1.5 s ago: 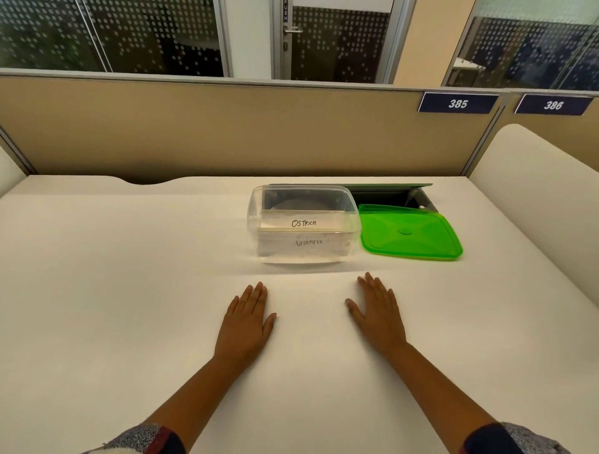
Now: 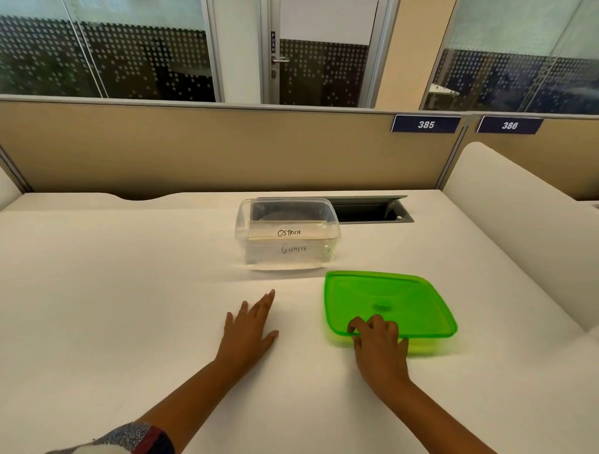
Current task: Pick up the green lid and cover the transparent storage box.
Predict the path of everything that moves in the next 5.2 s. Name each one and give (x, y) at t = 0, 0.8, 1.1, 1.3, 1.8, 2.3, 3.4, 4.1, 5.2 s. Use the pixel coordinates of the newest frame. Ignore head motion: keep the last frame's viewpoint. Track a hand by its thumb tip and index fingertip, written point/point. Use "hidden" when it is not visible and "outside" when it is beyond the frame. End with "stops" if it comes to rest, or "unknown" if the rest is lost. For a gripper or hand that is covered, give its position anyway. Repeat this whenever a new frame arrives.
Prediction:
green plastic lid: (387, 305) (302, 268) (295, 249) (290, 246) (292, 212) (290, 216) (287, 221) stops
left hand: (277, 327)/(267, 288) (246, 278)/(246, 275) (239, 241)/(236, 235) (233, 222)/(230, 219) (239, 192)/(233, 190) (239, 201)/(234, 198) (232, 216)/(231, 218) (258, 208)/(251, 198) (269, 201)/(261, 190)
right hand: (354, 337)/(350, 327) (336, 258)/(349, 248) (342, 236)/(353, 227) (336, 235)/(347, 213) (332, 211)/(342, 210) (333, 213)/(341, 212) (330, 217)/(341, 222) (303, 212)/(310, 199) (301, 207)/(307, 194)

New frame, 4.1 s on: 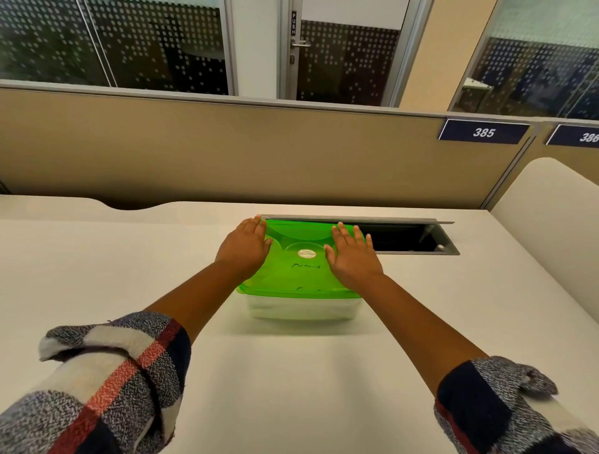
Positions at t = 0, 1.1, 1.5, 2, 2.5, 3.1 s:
left hand: (269, 235)/(260, 220) (284, 226)/(274, 210) (303, 287)/(284, 247) (298, 284)/(282, 249) (292, 363)/(278, 330) (283, 394)/(272, 354)
right hand: (326, 245)/(334, 225) (324, 237)/(331, 217) (322, 241)/(331, 221) (322, 291)/(332, 256) (319, 344)/(332, 310) (335, 386)/(341, 345)

